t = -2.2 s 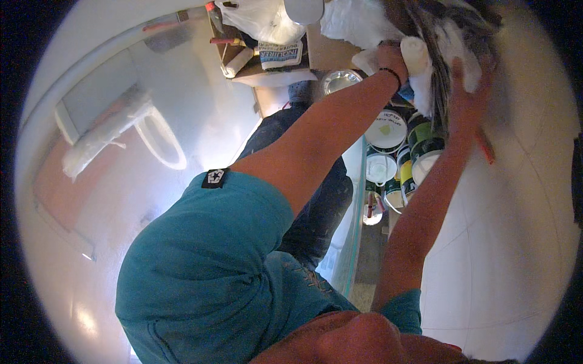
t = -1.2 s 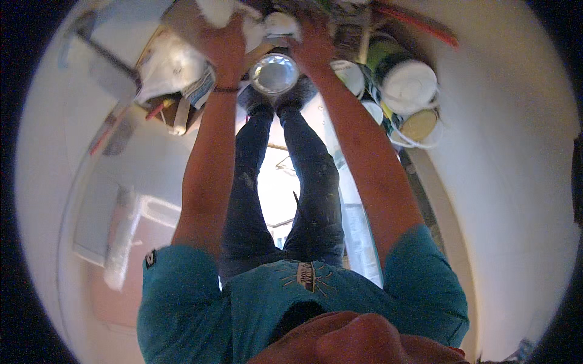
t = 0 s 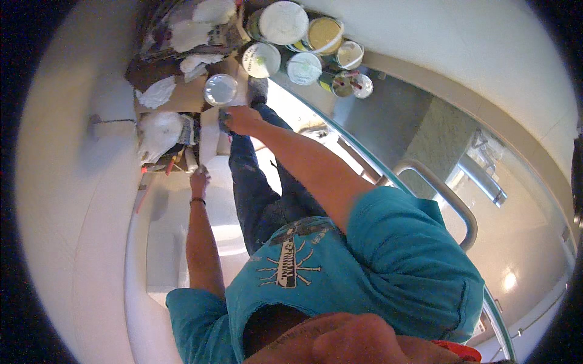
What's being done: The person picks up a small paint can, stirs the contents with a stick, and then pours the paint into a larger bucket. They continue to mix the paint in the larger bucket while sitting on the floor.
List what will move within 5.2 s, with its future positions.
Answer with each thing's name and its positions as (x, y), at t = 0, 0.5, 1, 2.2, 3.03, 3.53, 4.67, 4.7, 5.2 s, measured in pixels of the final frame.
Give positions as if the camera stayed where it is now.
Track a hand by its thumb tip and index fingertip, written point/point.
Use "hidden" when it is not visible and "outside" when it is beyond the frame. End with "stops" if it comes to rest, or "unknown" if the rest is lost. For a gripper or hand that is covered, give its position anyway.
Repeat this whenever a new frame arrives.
small green paint bucket with white handle: (348, 56) (348, 56) (356, 68) (393, 64) (249, 42) (238, 296) (387, 285) (393, 286) (424, 306)
wooden stirring stick: hidden hidden hidden (413, 48) (308, 39) outside (375, 344) (380, 344) (416, 340)
left hand: (204, 167)/(204, 164) (235, 182)/(227, 178) (233, 167)/(222, 162) (238, 166)/(233, 165) (191, 197)/(129, 160) (226, 312)/(202, 321) (522, 293)/(537, 283) (527, 289)/(541, 277) (555, 255)/(569, 227)
right hand: (226, 121)/(228, 111) (326, 66)/(329, 66) (358, 74)/(363, 64) (422, 66)/(427, 72) (330, 38)/(299, 68) outside/(325, 361) (407, 331)/(398, 319) (409, 334)/(399, 321) (441, 326)/(426, 323)

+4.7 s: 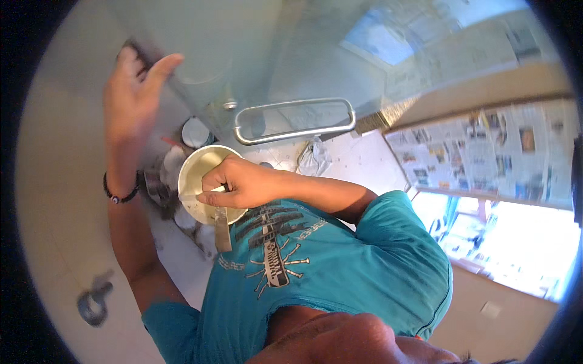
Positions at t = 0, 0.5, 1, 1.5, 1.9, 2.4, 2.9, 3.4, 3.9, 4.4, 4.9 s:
small green paint bucket with white handle: (210, 183) (369, 168) (457, 160) (460, 99) (430, 81) (411, 74) (417, 76) (414, 71) (420, 78) stops
wooden stirring stick: (222, 227) (381, 215) (455, 170) (455, 106) (424, 78) (402, 78) (432, 67) (435, 67) (446, 72) (441, 69) (437, 75)
left hand: (179, 55)/(157, 60) (156, 43)/(146, 42) (127, 58)/(126, 58) (163, 74)/(129, 91) (395, 126)/(397, 117) (439, 112)/(435, 95) (437, 67)/(430, 59) (433, 59)/(433, 66) (450, 72)/(449, 79) (442, 64)/(441, 73) (437, 69)/(437, 76)
right hand: (205, 199)/(220, 199) (385, 158)/(388, 180) (489, 142)/(479, 148) (466, 85)/(461, 97) (435, 56)/(434, 66) (420, 48)/(415, 48) (411, 54)/(402, 48) (409, 50)/(402, 44) (410, 59)/(402, 56) stops

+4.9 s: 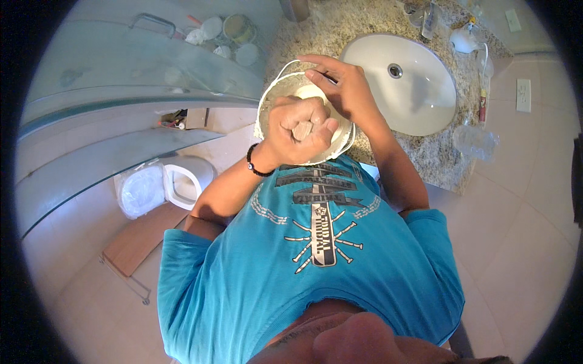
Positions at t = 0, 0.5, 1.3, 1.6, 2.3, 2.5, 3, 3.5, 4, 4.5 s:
wooden stirring stick: (303, 128) (280, 123) (289, 120) (271, 124) (294, 125) (286, 117) (283, 110) (266, 125) (270, 126) (293, 115)
left hand: (326, 123)/(303, 132) (281, 152)/(262, 161) (289, 140)/(270, 152) (249, 143)/(240, 158) (332, 123)/(311, 119) (289, 107)/(280, 120) (273, 103)/(265, 112) (244, 121)/(236, 139) (281, 121)/(267, 134) (301, 180)/(293, 161)

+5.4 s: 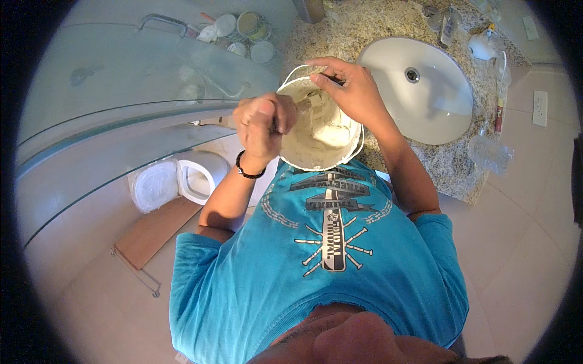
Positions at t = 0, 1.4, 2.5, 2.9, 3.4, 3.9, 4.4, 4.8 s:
wooden stirring stick: (290, 109) (277, 147) (293, 129) (277, 100) (290, 119) (276, 140) (284, 128) (295, 113)
left hand: (269, 106)/(280, 135) (212, 156)/(235, 190) (266, 109)/(278, 139) (214, 100)/(238, 124) (266, 135)/(278, 147) (224, 163)/(247, 181) (259, 125)/(270, 155) (288, 136)/(289, 150)

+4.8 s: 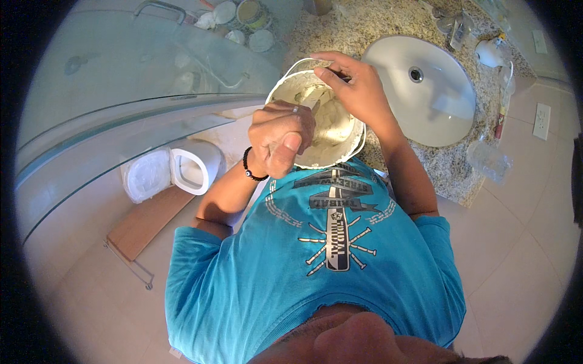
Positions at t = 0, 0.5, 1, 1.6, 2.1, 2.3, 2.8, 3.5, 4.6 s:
wooden stirring stick: (302, 113) (301, 114) (274, 142) (294, 122) (294, 113) (301, 91) (318, 99) (303, 113) (273, 129)
left hand: (296, 139)/(292, 150) (288, 141)/(286, 155) (222, 166)/(230, 186) (276, 113)/(280, 139) (287, 124)/(266, 138) (287, 96)/(296, 109) (319, 103)/(295, 139) (241, 137)/(276, 156) (264, 117)/(272, 155)

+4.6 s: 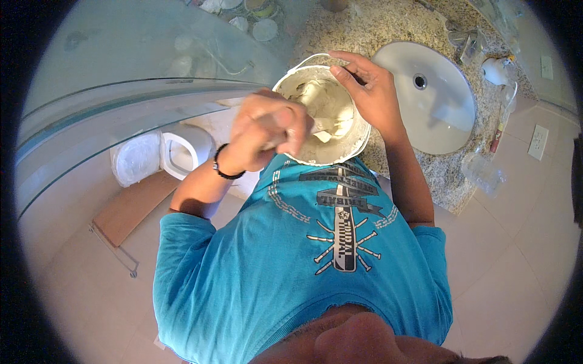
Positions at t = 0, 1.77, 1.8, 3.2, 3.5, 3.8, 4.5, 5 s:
wooden stirring stick: (291, 127) (253, 139) (253, 139) (272, 139) (274, 134) (281, 134) (273, 131) (314, 81)
left hand: (286, 114)/(285, 153) (123, 177)/(182, 170) (123, 177)/(183, 171) (165, 215)/(228, 194) (187, 190)/(246, 177) (201, 159)/(253, 163) (197, 170)/(253, 120) (311, 123)/(304, 96)
right hand: (332, 71)/(331, 56) (321, 131)/(318, 116) (321, 132)/(318, 117) (312, 132)/(318, 121) (323, 141)/(331, 132) (335, 153)/(343, 145) (303, 129)/(307, 111) (326, 121)/(332, 108)

